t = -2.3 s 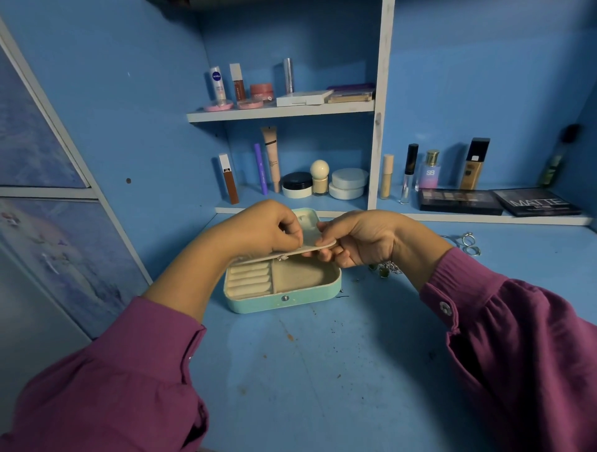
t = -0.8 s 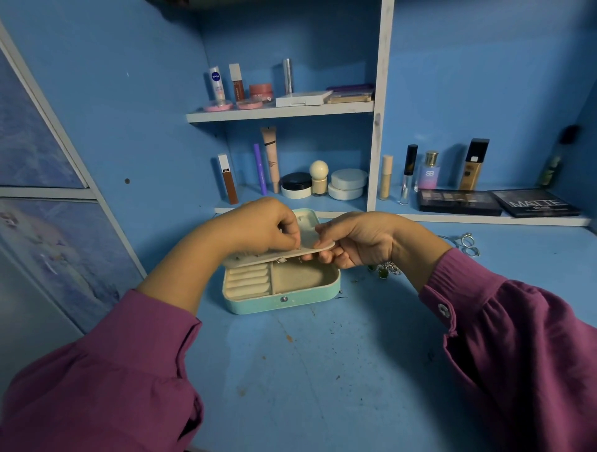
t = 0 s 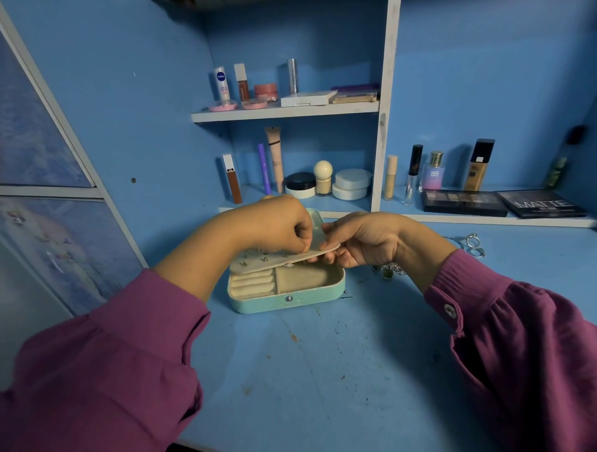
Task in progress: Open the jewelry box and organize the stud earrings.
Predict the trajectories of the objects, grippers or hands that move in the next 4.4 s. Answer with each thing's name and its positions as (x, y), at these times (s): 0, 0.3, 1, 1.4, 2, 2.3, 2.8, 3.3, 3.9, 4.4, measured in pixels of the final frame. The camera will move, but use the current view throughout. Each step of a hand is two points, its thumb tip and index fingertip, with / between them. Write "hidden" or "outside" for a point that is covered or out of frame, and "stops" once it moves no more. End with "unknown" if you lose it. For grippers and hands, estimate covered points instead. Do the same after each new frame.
mint green jewelry box: (286, 272) (287, 270) (284, 254) (284, 251) (282, 248) (279, 247) (277, 246) (278, 246) (281, 247) (284, 248)
silver triangular stud earring: hidden hidden hidden hidden hidden hidden hidden (450, 271) (349, 226) (307, 192)
left hand: (302, 245)/(302, 251) (301, 236)/(307, 240) (223, 233)/(235, 218) (233, 230)/(242, 226) (234, 228)/(243, 224) (233, 228)/(240, 217) stops
right hand: (322, 252)/(316, 244) (319, 249)/(317, 240) (324, 185)/(315, 196) (333, 202)/(323, 208) (390, 238)/(389, 246) (429, 263)/(428, 263) (469, 295)/(452, 283) (457, 276)/(452, 271) (354, 227)/(351, 227) (311, 197)/(310, 192)

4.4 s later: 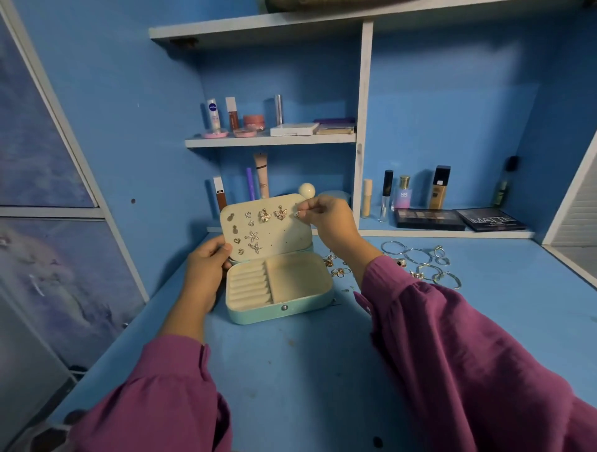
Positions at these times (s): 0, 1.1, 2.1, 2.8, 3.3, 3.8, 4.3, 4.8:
mint green jewelry box: (274, 263) (276, 263) (277, 272) (284, 278) (266, 276) stops
silver triangular stud earring: (296, 211) (295, 209) (308, 232) hidden hidden hidden hidden hidden
left hand: (227, 246)/(234, 234) (226, 247)/(231, 235) (212, 245)/(226, 229) (271, 235)/(280, 237) (332, 298)/(333, 300) (334, 290)/(331, 297) (320, 312)/(326, 309) (330, 305)/(328, 305)
right hand: (300, 215)/(298, 211) (297, 207)/(298, 206) (309, 229)/(312, 224) (326, 258)/(318, 255) (327, 265)/(318, 260) (326, 263)/(314, 260) stops

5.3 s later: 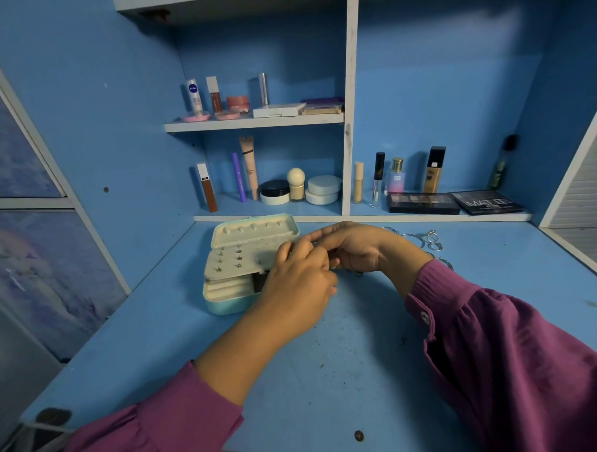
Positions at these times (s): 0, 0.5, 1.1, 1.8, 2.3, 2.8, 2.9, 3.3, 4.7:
mint green jewelry box: (246, 266) (239, 265) (276, 278) (278, 278) (286, 279) (286, 279) (286, 279) (279, 278) (279, 279)
left hand: (329, 291)/(325, 290) (325, 263)/(321, 268) (292, 242)/(299, 243) (296, 238)/(302, 244) (294, 246)/(311, 239) (294, 249)/(313, 240) (296, 249)/(313, 240) (293, 240)/(300, 238) (296, 242)/(302, 245)
right hand: (310, 256)/(298, 249) (310, 255)/(299, 250) (309, 255)/(302, 243) (309, 257)/(301, 243) (309, 257)/(302, 243) (309, 255)/(306, 240) (310, 255)/(308, 241) (309, 253)/(308, 240) (307, 257)/(313, 242)

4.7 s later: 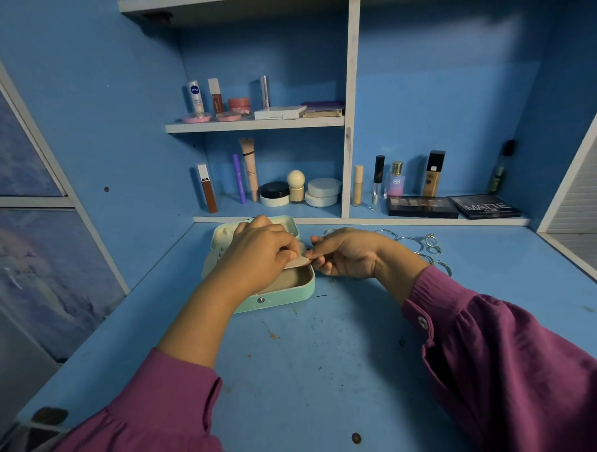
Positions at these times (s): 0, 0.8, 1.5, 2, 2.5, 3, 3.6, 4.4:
mint green jewelry box: (278, 281) (278, 281) (275, 277) (256, 266) (254, 257) (254, 257) (256, 252) (261, 264)
silver triangular stud earring: hidden hidden hidden hidden (278, 212) (270, 202) stops
left hand: (295, 244)/(301, 246) (297, 240)/(301, 245) (287, 233)/(291, 236) (212, 198)/(225, 201) (188, 203)/(210, 213) (225, 234)/(215, 217) (214, 234)/(210, 222) (232, 224)/(228, 215)
right hand: (307, 259)/(312, 244) (307, 258)/(313, 242) (308, 252)/(304, 243) (291, 232)/(288, 225) (286, 203)/(285, 204) (291, 201)/(290, 199) (340, 214)/(336, 218) (367, 230)/(368, 242)

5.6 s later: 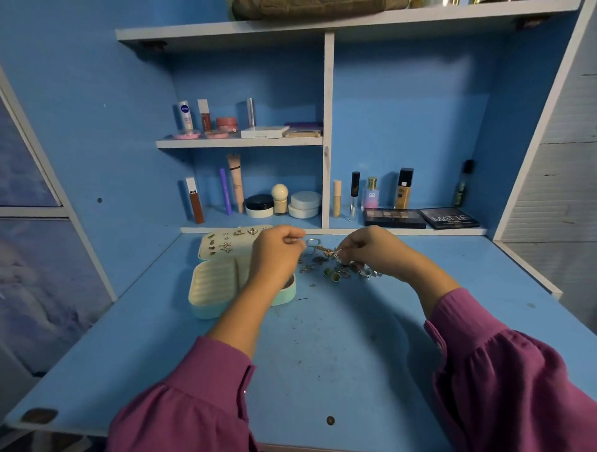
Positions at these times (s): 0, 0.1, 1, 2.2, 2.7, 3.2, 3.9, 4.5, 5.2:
mint green jewelry box: (231, 272) (231, 272) (245, 272) (242, 259) (242, 260) (241, 261) (252, 273) (232, 272) (226, 271)
silver triangular stud earring: (335, 253) (325, 251) (274, 248) (267, 221) (267, 220) (269, 223) (279, 250) hidden hidden
left hand: (298, 243)/(304, 233) (278, 235)/(283, 225) (203, 229)/(212, 232) (202, 220)/(200, 211) (200, 220)/(200, 211) (199, 223)/(200, 216) (257, 211)/(255, 200) (312, 290)/(307, 286) (304, 271)/(303, 274)
right hand: (343, 254)/(340, 260) (334, 248)/(331, 256) (279, 250)/(277, 252) (271, 219)/(268, 220) (270, 216)/(270, 217) (272, 221)/(276, 218) (287, 246)/(283, 243) (292, 255)/(284, 246) (291, 255)/(286, 247)

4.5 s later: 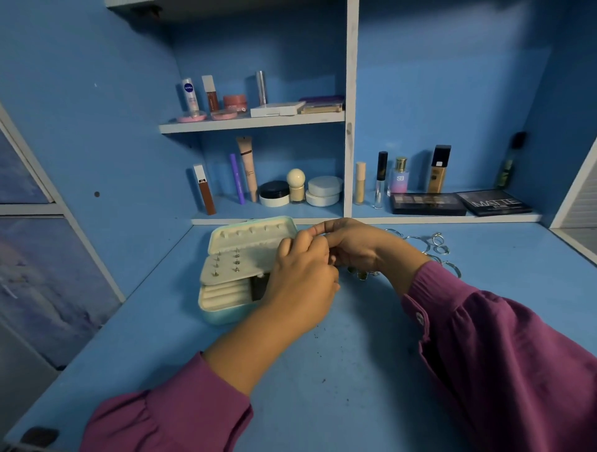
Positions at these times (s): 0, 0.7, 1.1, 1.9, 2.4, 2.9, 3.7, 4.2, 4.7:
mint green jewelry box: (244, 271) (239, 270) (273, 279) stops
left hand: (335, 290)/(329, 285) (326, 269)/(325, 273) (283, 220)/(287, 225) (298, 233)/(301, 235) (297, 232)/(300, 235) (299, 236)/(302, 237) (297, 234)/(298, 238) stops

